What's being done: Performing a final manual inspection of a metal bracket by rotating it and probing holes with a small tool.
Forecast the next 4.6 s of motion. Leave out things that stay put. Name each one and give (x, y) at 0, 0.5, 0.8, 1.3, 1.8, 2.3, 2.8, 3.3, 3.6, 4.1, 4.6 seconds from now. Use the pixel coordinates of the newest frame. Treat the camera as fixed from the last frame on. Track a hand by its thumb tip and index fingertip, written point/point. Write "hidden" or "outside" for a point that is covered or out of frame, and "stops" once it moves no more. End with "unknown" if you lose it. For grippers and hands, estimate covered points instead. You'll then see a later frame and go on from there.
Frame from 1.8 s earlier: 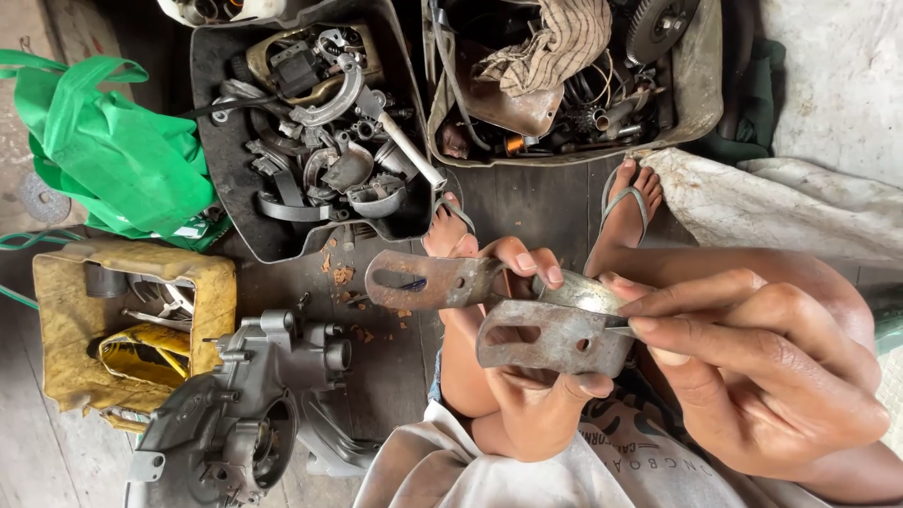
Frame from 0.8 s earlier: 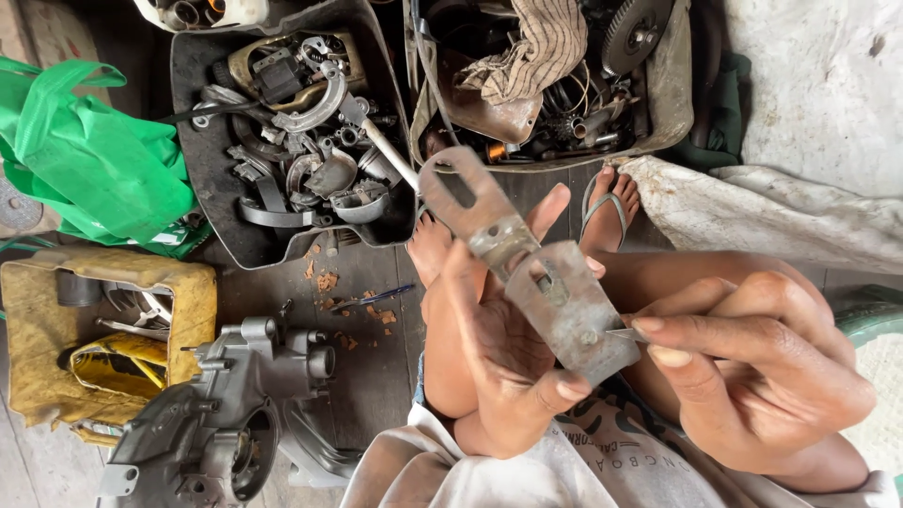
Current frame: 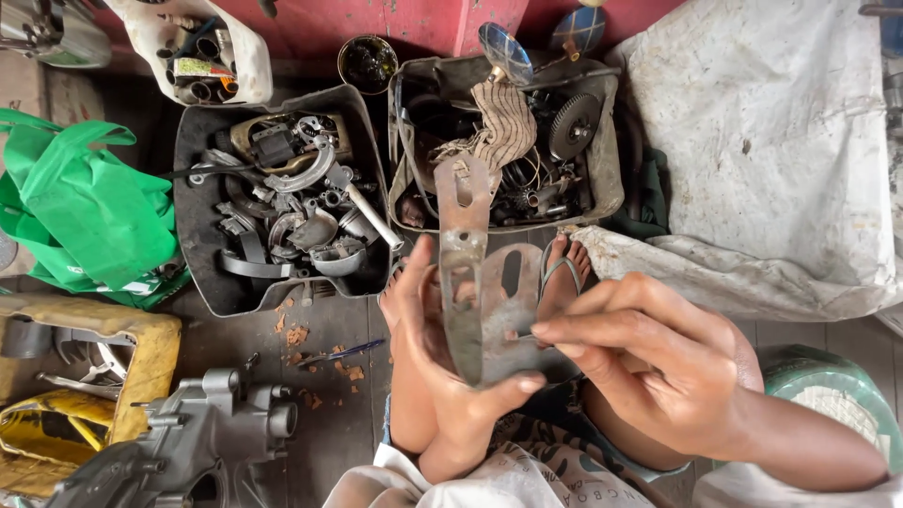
U-shaped slotted metal bracket: (487, 317) (444, 305) (458, 316) (470, 338) (498, 362) (507, 371) (506, 371) (503, 363) stops
small thin metal strip tool: (525, 336) (463, 337) (483, 352) (509, 364) (534, 375) (553, 394) (551, 396) (549, 384) (546, 382) (551, 390) (542, 384)
left hand: (545, 378)/(422, 244) (483, 355)/(411, 250) (505, 366)/(424, 252) (510, 389)/(440, 265) (538, 383)/(471, 275) (511, 366)/(486, 292) (511, 358)/(487, 292) (513, 371)/(486, 290) (501, 385)/(488, 291) (519, 369)/(492, 295) (551, 371)/(492, 293)
right hand: (563, 344)/(550, 327) (503, 347)/(482, 332) (517, 359)/(500, 346) (534, 383)/(502, 374) (565, 382)/(562, 351) (604, 397)/(580, 389) (602, 400)/(574, 390) (587, 390)/(569, 386) (587, 372)/(575, 375) (599, 379)/(580, 388) (589, 381)/(567, 376)

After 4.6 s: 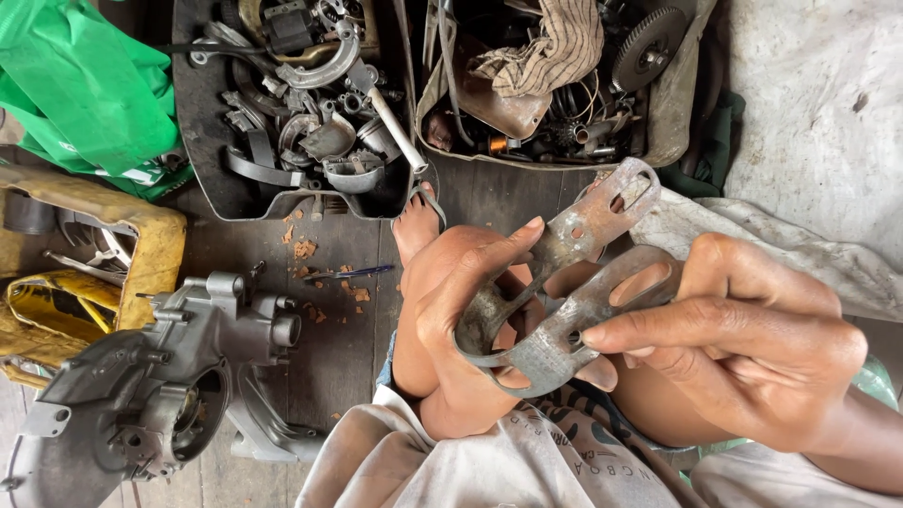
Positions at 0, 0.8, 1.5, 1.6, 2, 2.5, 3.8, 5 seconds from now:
small thin metal strip tool: (580, 340) (579, 345) (579, 349) (578, 346) (578, 345) (574, 336) (642, 318) (613, 310)
left hand: (597, 327)/(541, 232) (556, 315)/(541, 230) (559, 321)/(544, 234) (563, 322)/(545, 233) (582, 318)/(543, 232) (565, 304)/(538, 224) (575, 413)/(548, 224) (575, 394)/(544, 226)
right hand: (634, 343)/(613, 335) (635, 339)/(614, 359) (628, 350)/(612, 353) (632, 349)/(613, 344) (625, 343)/(609, 348) (615, 344)/(605, 332) (686, 317)/(680, 293) (659, 316)/(653, 295)

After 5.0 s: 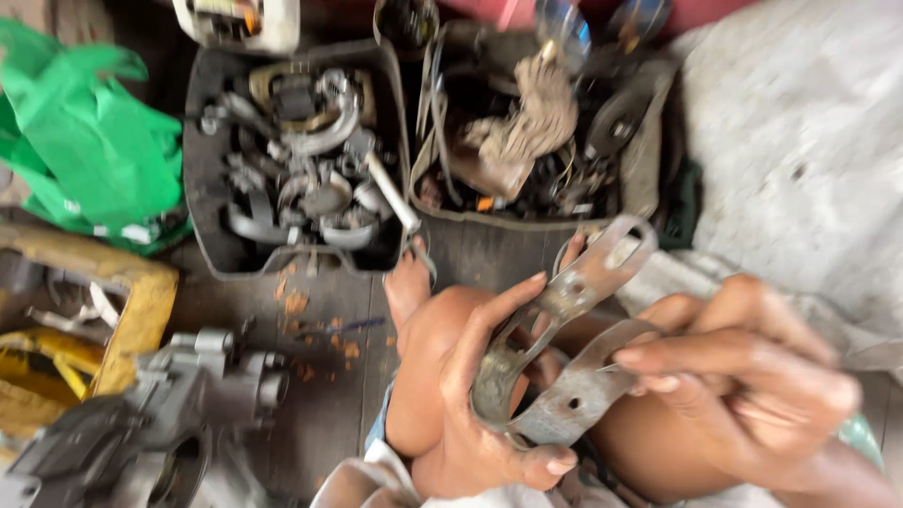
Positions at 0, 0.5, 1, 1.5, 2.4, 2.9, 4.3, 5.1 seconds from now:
U-shaped slotted metal bracket: (553, 367) (582, 344) (591, 333) (571, 323) (577, 385) (547, 362) (523, 336) (517, 374)
small thin metal strip tool: (607, 368) (602, 300) (618, 275) (566, 328) hidden hidden (566, 360) (561, 399)
left hand: (573, 455)/(540, 289) (601, 426)/(533, 274) (642, 437)/(550, 262) (641, 390)/(511, 263) (662, 450)/(557, 310) (560, 420)/(501, 297) (549, 375)/(475, 286) (582, 412)/(463, 319)
right hand: (650, 374)/(642, 354) (628, 311)/(616, 295) (638, 294)/(628, 273) (595, 335)/(579, 326) (636, 358)/(620, 357) (618, 367)/(620, 355) (586, 372)/(586, 360) (591, 410)/(588, 392)

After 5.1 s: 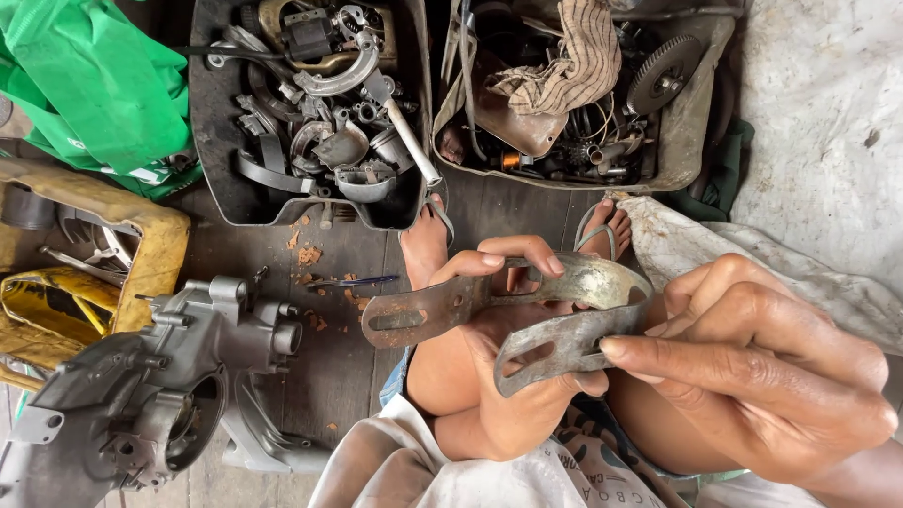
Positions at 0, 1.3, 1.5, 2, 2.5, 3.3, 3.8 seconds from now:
U-shaped slotted metal bracket: (550, 325) (559, 327) (560, 329) (552, 319) (547, 312) (539, 296) (528, 288)
small thin metal strip tool: (595, 354) (600, 368) (596, 379) (603, 358) hidden hidden hidden
left hand: (620, 368)/(491, 263) (622, 359)/(522, 257) (617, 359)/(522, 254) (625, 360)/(521, 262) (613, 344)/(508, 256) (595, 323)/(504, 241) (574, 317)/(514, 255)
right hand: (628, 368)/(629, 347) (640, 393)/(632, 370) (630, 409)/(617, 382) (638, 379)/(634, 358) (625, 377)/(615, 354) (616, 355)/(601, 341) (612, 359)/(602, 341)

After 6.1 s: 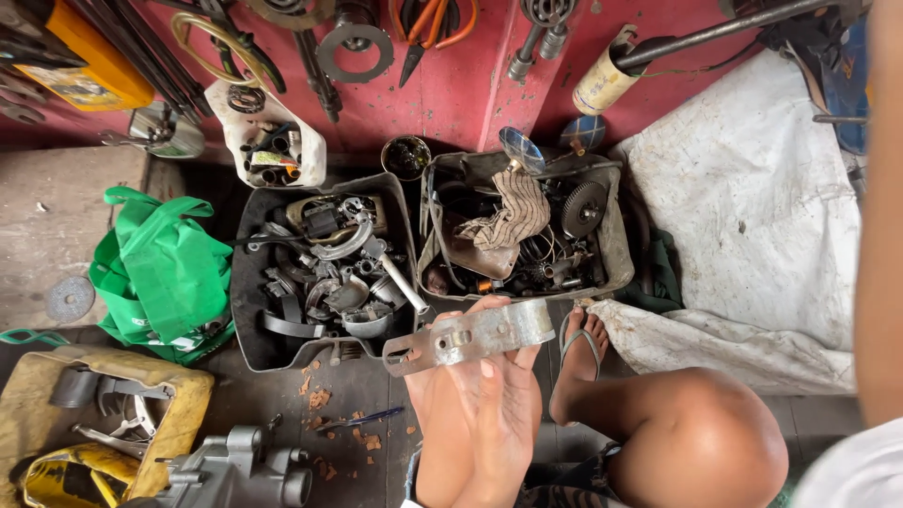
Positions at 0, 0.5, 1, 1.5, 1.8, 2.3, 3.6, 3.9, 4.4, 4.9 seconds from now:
U-shaped slotted metal bracket: (480, 336) (524, 362) (599, 397) (522, 365) (539, 382) (536, 387) (578, 411) stops
small thin metal strip tool: hidden (611, 313) (639, 344) (669, 342) (736, 323) (614, 380) (612, 442) (614, 443) (612, 444) (616, 431)
left hand: (492, 367)/(467, 311) (476, 444)/(498, 346) (544, 446)/(532, 336) (571, 410)/(510, 318) (518, 417)/(510, 339) (549, 409)/(529, 356) (590, 460)/(561, 365) (573, 478)/(565, 362) (571, 465)/(562, 361) (572, 460)/(566, 362)
right hand: (857, 2)/outside (597, 360)/(594, 313) (611, 364)/(618, 342) (660, 395)/(652, 338) (731, 365)/(733, 310) (620, 399)/(623, 355) (636, 464)/(631, 446) (648, 465)/(635, 453) (641, 440)/(636, 448) (647, 429)/(642, 429)

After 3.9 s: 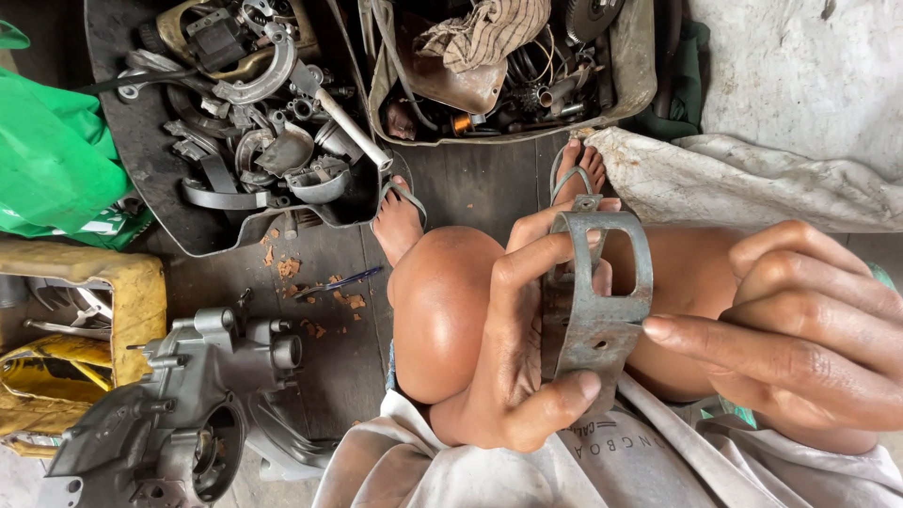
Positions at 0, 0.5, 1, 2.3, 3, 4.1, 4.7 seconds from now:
left hand: (591, 390)/(585, 241) (591, 378)/(578, 237) (594, 378)/(583, 237) (591, 379)/(578, 232) (605, 375)/(595, 236) (597, 369)/(587, 232) (601, 375)/(593, 235)
right hand: (679, 350)/(664, 338) (671, 319)/(665, 331) (682, 307)/(675, 308) (670, 316)/(663, 311) (690, 318)/(681, 314) (677, 316)/(670, 310) (681, 319)/(675, 314)

